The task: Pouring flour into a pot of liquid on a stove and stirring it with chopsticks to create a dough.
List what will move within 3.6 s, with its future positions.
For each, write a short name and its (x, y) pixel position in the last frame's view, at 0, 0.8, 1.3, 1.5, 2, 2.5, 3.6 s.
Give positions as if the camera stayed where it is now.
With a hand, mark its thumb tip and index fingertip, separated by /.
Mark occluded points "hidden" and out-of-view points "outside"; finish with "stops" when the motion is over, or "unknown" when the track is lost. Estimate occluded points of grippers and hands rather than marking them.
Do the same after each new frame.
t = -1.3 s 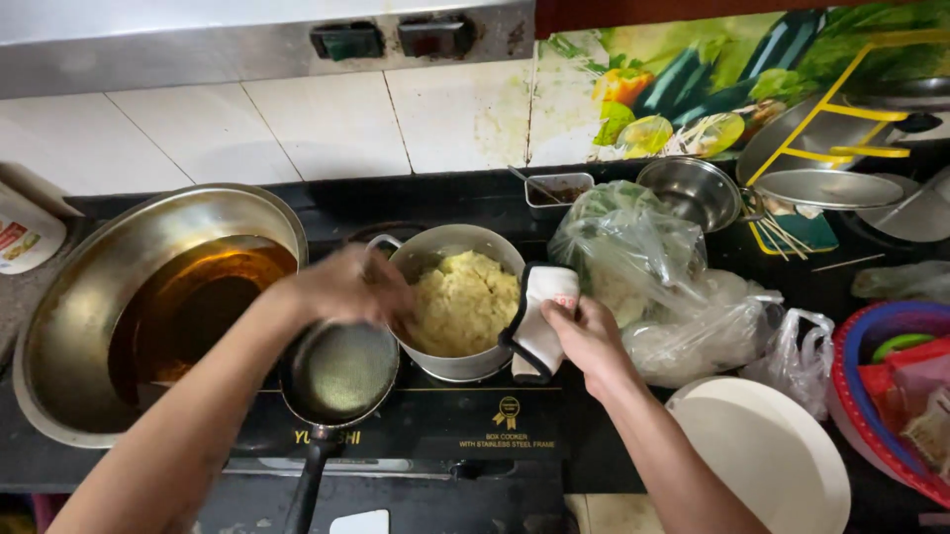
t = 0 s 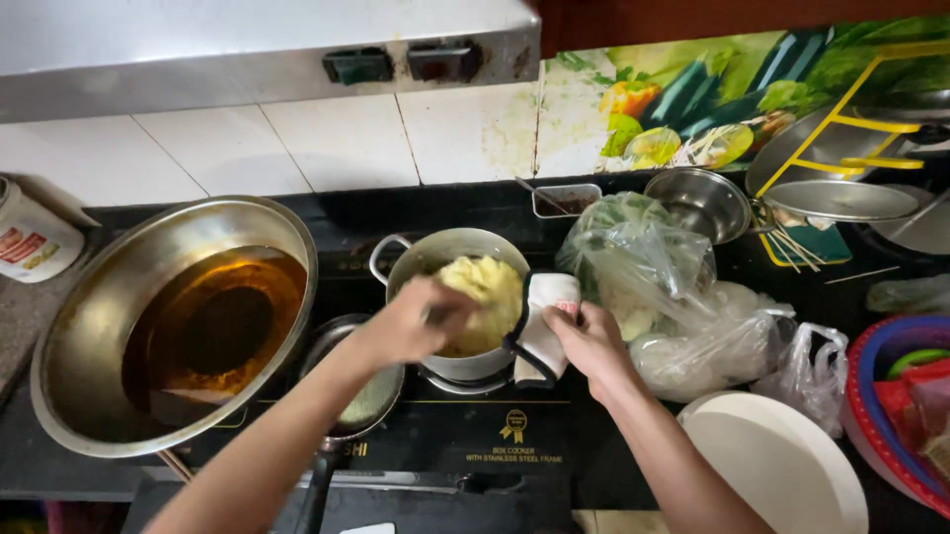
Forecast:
wooden chopsticks: (439, 314) (454, 318) (436, 321) (433, 239) (470, 291) (463, 303) (444, 318)
white pot holder with black trim: (543, 325) (546, 323) (551, 326) (550, 325) (548, 323) (554, 320) (564, 303)
yellow dough: (481, 300) (474, 299) (480, 306) (464, 310) (488, 303) (481, 305) (468, 294)
left hand: (453, 323)/(470, 317) (465, 332)/(482, 330) (456, 323)/(468, 337) (449, 265)/(443, 269) (475, 305)/(482, 305) (467, 330)/(464, 295) (488, 471)/(471, 467)
right hand: (550, 312)/(557, 323) (550, 310)/(556, 323) (556, 314)/(561, 329) (550, 313)/(559, 327) (552, 310)/(561, 324) (552, 302)/(561, 315) (569, 302)/(562, 299)

